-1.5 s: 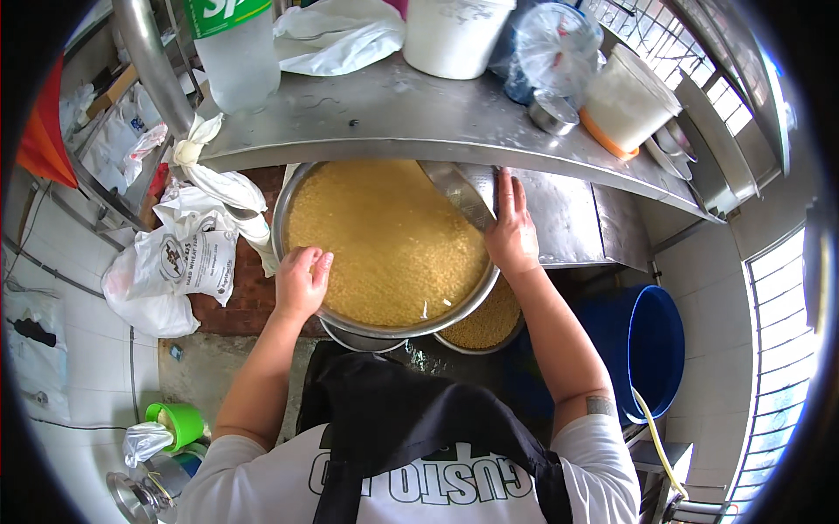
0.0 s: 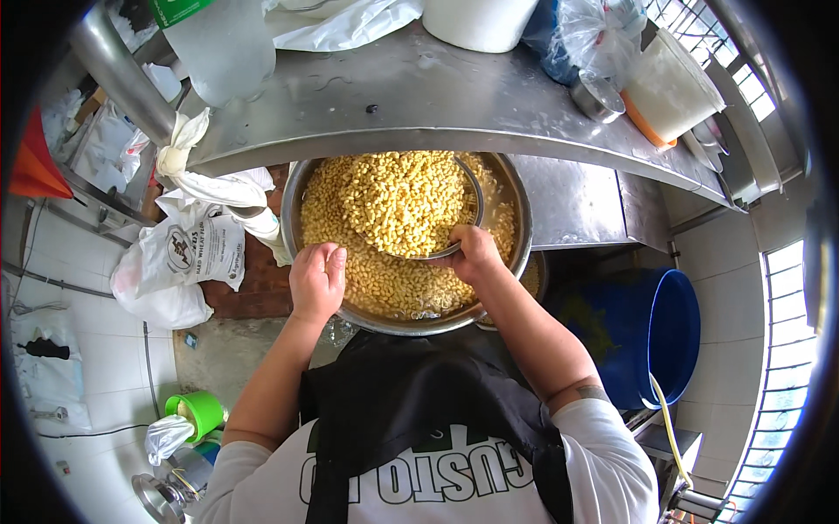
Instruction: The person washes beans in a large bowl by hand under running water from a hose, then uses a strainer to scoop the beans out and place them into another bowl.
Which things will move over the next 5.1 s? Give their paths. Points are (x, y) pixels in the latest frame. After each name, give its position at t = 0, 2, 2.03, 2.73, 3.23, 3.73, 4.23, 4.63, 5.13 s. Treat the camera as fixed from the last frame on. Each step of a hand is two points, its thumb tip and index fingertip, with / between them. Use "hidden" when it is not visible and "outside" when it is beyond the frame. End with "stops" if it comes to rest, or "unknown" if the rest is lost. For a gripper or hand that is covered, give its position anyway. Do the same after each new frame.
perforated steel strainer bowl: (413, 203) (562, 281) (561, 285) (517, 188) (492, 193) (429, 220) (409, 213) (464, 220) (579, 284)
left hand: (344, 248)/(335, 249) (308, 254)/(307, 259) (313, 253)/(312, 257) (349, 252)/(336, 243) (357, 252)/(343, 247) (348, 253)/(342, 249) (326, 255)/(329, 241) (319, 257)/(325, 247) (305, 259)/(313, 250)
right hand: (450, 229)/(443, 224) (560, 293)/(573, 291) (562, 301)/(571, 300) (556, 211)/(574, 176) (498, 194)/(502, 161) (463, 241)/(462, 237) (450, 237)/(446, 231) (502, 260)/(496, 245) (586, 327)/(588, 313)

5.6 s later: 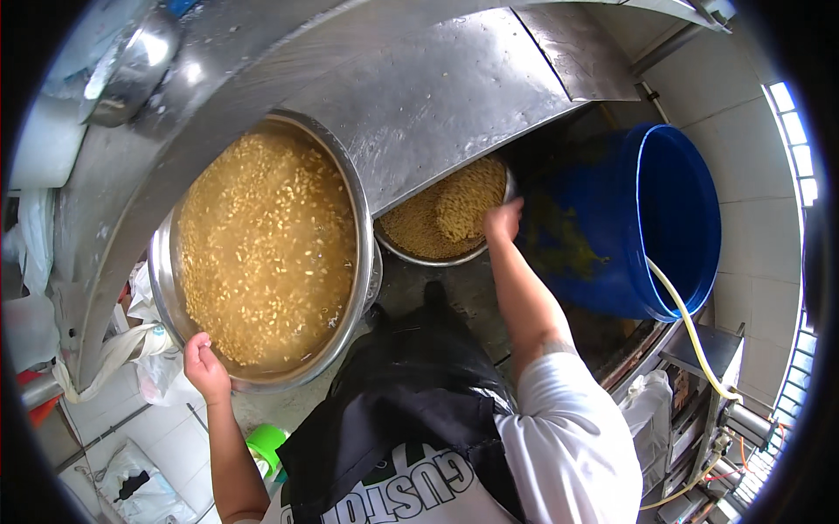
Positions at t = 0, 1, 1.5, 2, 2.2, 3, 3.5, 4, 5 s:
perforated steel strainer bowl: (476, 199) (508, 215) (306, 174) (242, 174) (259, 164) (286, 240) (258, 278) (247, 259) (476, 176)
left hand: (198, 351)/(201, 340) (202, 347)/(202, 338) (220, 333)/(205, 317) (229, 330)/(228, 330) (239, 325)/(238, 324) (232, 337)/(236, 347) (211, 339)/(196, 324) (201, 344)/(186, 329) (201, 339)/(198, 328)
right hand: (493, 206)/(510, 197) (523, 255)/(521, 246) (366, 180)/(369, 123) (277, 161)/(235, 147) (295, 154)/(255, 125) (322, 248)/(306, 195) (295, 275)/(292, 269) (291, 270)/(290, 258) (513, 242)/(506, 213)

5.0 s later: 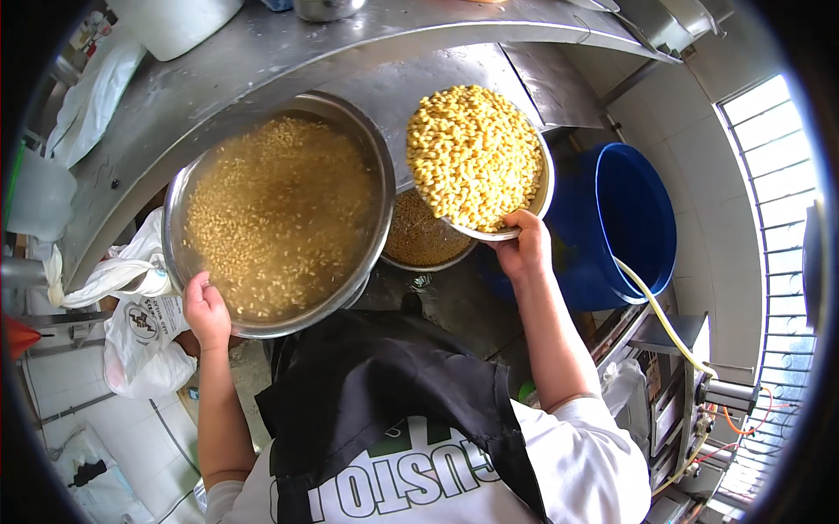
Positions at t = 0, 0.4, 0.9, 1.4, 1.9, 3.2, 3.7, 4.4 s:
perforated steel strainer bowl: (481, 164) (521, 185) (510, 177) (503, 210) (464, 204) (489, 212) (297, 139) (294, 160)
left hand: (207, 283)/(206, 272) (285, 247)/(274, 234) (448, 213)/(442, 211) (286, 290)/(284, 286) (261, 297)/(262, 296) (281, 294)/(283, 292) (234, 281)/(233, 287) (236, 278)/(237, 283)
right hand: (507, 214)/(501, 197) (536, 230)/(535, 212) (528, 226)/(523, 208) (517, 249)/(513, 239) (475, 202)/(492, 195) (513, 251)/(509, 236) (338, 131)/(322, 86) (334, 137)/(313, 103)

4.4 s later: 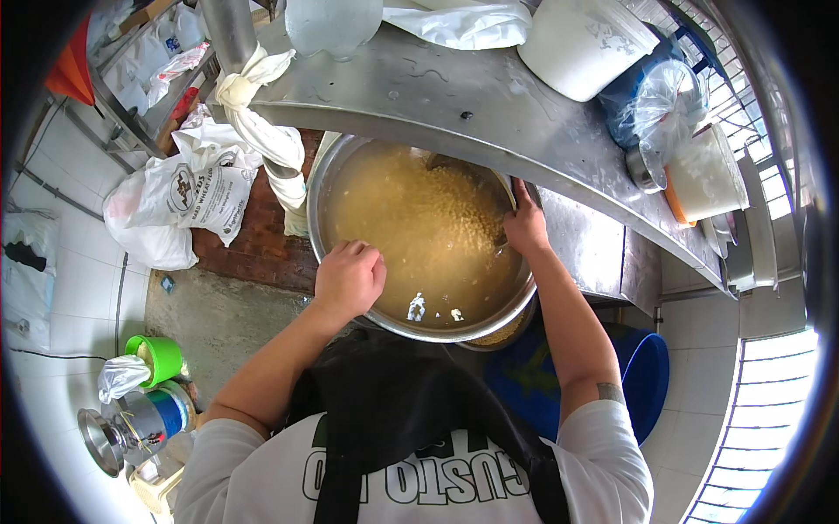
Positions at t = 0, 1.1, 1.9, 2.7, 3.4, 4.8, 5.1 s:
perforated steel strainer bowl: (469, 199) (394, 233) (501, 238) (564, 317) (527, 307) (558, 328) (548, 250)
left hand: (378, 255)/(373, 259) (364, 250)/(359, 257) (360, 246)/(350, 256) (342, 242)/(337, 248) (317, 245)/(315, 254) (365, 258)/(361, 231) (375, 246)/(366, 233)
right hand: (513, 210)/(516, 173) (434, 259)/(431, 252) (529, 284)/(532, 262) (563, 357)/(570, 341) (535, 320)/(554, 313) (561, 365)/(564, 351) (575, 294)/(592, 275)

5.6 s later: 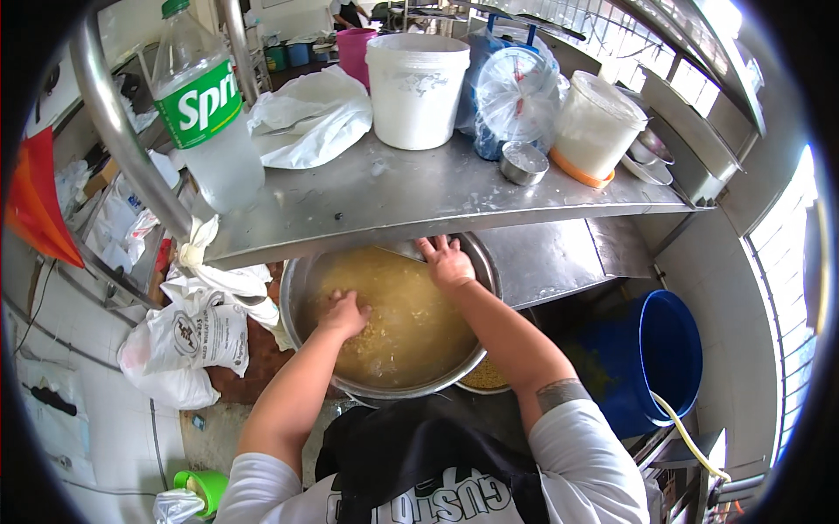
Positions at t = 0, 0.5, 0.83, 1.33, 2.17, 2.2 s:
perforated steel strainer bowl: (413, 252) (419, 260) (403, 297) (369, 323) (413, 283) (422, 283)
left hand: (368, 312)/(352, 293) (359, 310)/(349, 309) (361, 323)/(354, 324) (339, 341)/(334, 349) (330, 340)/(324, 355) (329, 340)/(324, 354)
right hand: (436, 254)/(421, 229) (447, 260)/(436, 226) (449, 294)/(441, 257) (409, 324)/(405, 297) (454, 310)/(451, 293) (462, 310)/(459, 293)

